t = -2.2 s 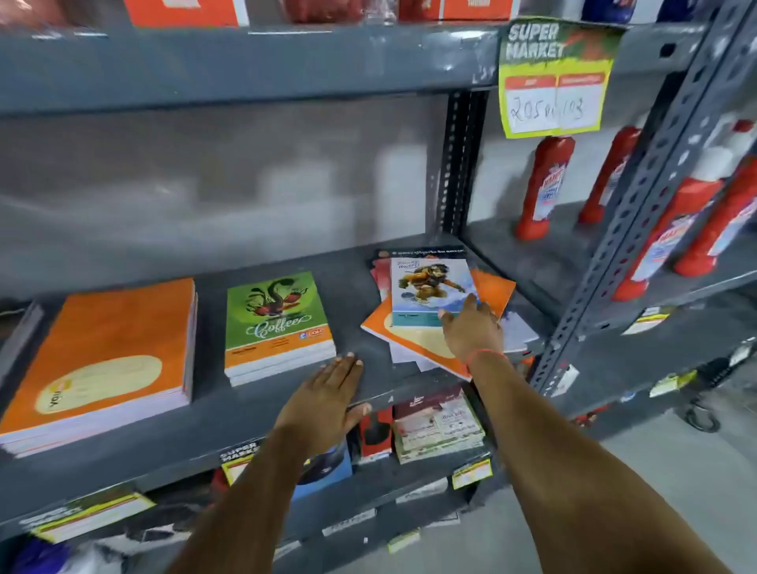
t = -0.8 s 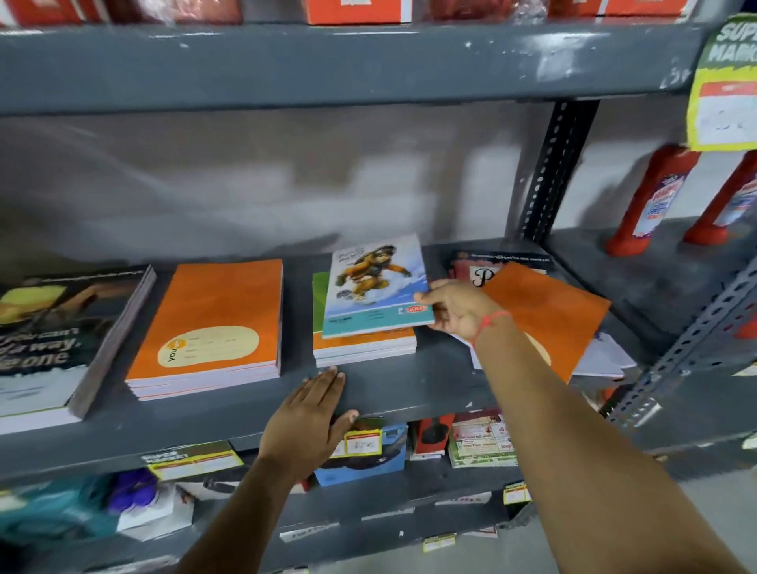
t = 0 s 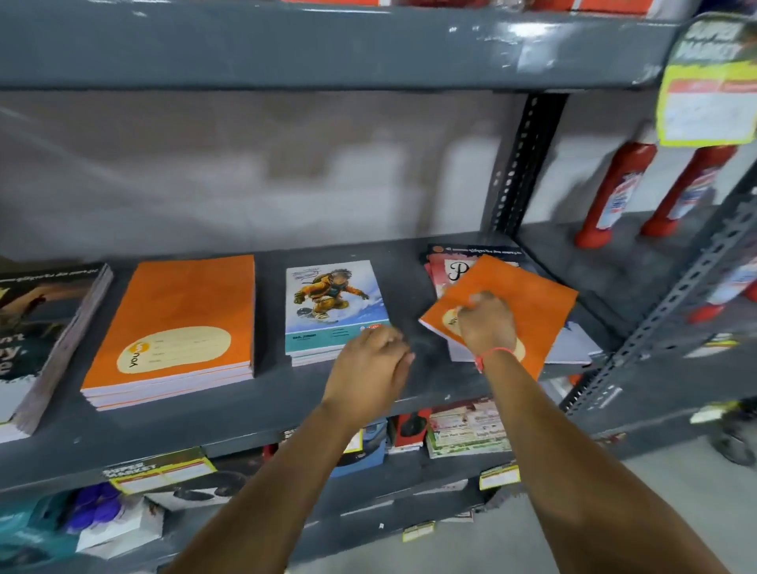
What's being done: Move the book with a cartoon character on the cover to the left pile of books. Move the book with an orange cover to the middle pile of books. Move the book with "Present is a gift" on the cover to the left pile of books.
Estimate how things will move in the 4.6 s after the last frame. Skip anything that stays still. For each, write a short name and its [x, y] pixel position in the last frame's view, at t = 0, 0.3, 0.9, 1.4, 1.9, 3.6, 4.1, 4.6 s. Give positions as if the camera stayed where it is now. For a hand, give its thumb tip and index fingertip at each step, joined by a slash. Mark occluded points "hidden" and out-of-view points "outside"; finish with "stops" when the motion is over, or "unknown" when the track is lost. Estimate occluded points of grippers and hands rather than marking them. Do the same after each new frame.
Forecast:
orange notebook: [503, 310] [514, 315] [515, 294] [227, 271] [149, 325] [183, 328] stops
"Present is a gift" notebook: [461, 275] [461, 275] [461, 275] [461, 275] [461, 275] [497, 292] [198, 274] outside
left hand: [405, 356]/[400, 360] [450, 309]/[441, 313] [438, 293]/[440, 288] [173, 305]/[158, 294] [103, 373]/[95, 382] [433, 321]/[437, 311] unknown
right hand: [467, 311]/[468, 313] [537, 352]/[550, 357] [544, 337]/[551, 333] [308, 296]/[307, 294] [242, 342]/[242, 351] [561, 334]/[573, 328] [290, 299]/[295, 296] outside

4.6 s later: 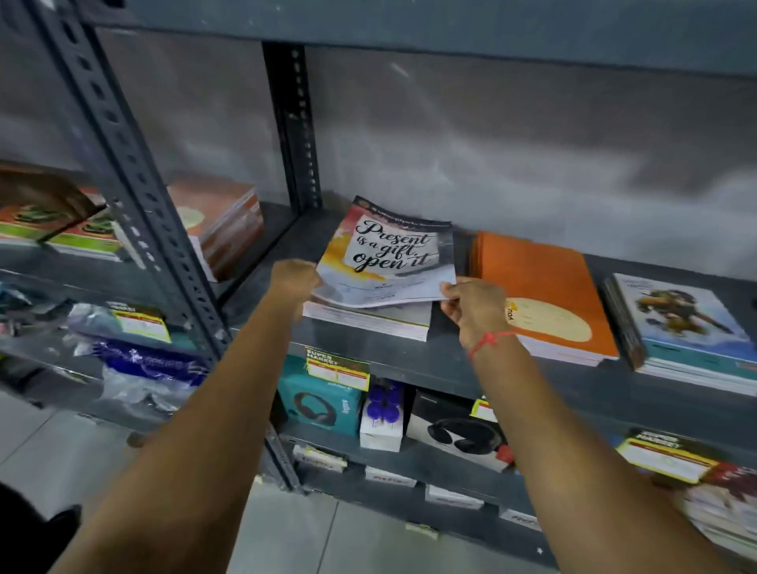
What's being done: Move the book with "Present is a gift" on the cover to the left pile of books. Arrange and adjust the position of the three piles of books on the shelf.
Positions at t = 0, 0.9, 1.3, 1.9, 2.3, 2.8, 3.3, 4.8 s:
"Present is a gift" notebook: [388, 254] [386, 264] [575, 264] [575, 264] [575, 264] [575, 264] [575, 264] hidden
"Present is a gift" notebook: outside outside outside outside outside outside [567, 249] [372, 268]
stack of large notebooks: [373, 310] [373, 310] [373, 310] [373, 310] [373, 310] [373, 310] [373, 310] [372, 293]
left hand: [322, 279]/[322, 267] [392, 254]/[388, 242] outside outside outside outside [479, 293]/[487, 270] [304, 312]/[299, 284]
right hand: [439, 290]/[444, 282] [519, 284]/[518, 283] outside outside outside outside [633, 315]/[660, 310] [407, 331]/[435, 298]

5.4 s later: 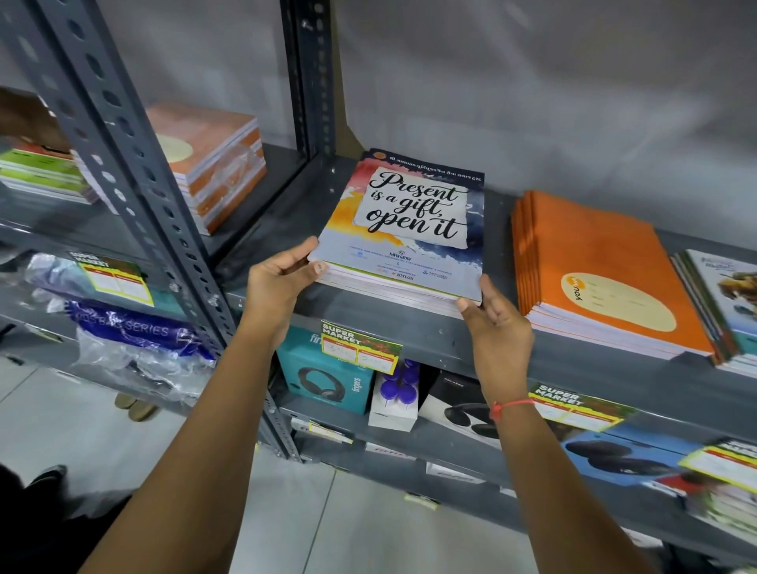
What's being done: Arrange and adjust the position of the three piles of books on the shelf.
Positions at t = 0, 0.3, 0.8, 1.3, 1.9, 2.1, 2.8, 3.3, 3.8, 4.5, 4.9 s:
cartoon snowboarder notebook: [733, 296] [733, 296] [733, 296] [733, 296] [733, 296] [733, 296] [733, 296] [733, 296] [733, 296] [746, 312] [735, 308]
stack of orange notebooks: [603, 297] [603, 297] [603, 297] [603, 297] [603, 297] [603, 297] [603, 295] [595, 291] [588, 287] stops
stack of small notebooks: [726, 323] [726, 323] [726, 323] [726, 323] [726, 323] [726, 323] [726, 323] [726, 323] [726, 323] [744, 338] [734, 336]
left hand: [321, 270]/[315, 245] [320, 269]/[315, 244] [322, 261]/[316, 240] [321, 262]/[314, 241] [531, 289]/[514, 261] [548, 302]/[524, 281] [560, 310]/[540, 283] [550, 304]/[531, 282] [737, 331]/[704, 280] outside/[735, 328] [752, 359]/[730, 333]
right hand: [457, 301]/[482, 273] [457, 300]/[480, 274] [462, 296]/[479, 277] [467, 296]/[479, 278] [726, 327]/[752, 302] [720, 334]/[724, 315] [684, 345]/[690, 312] [683, 342]/[685, 313] outside outside outside

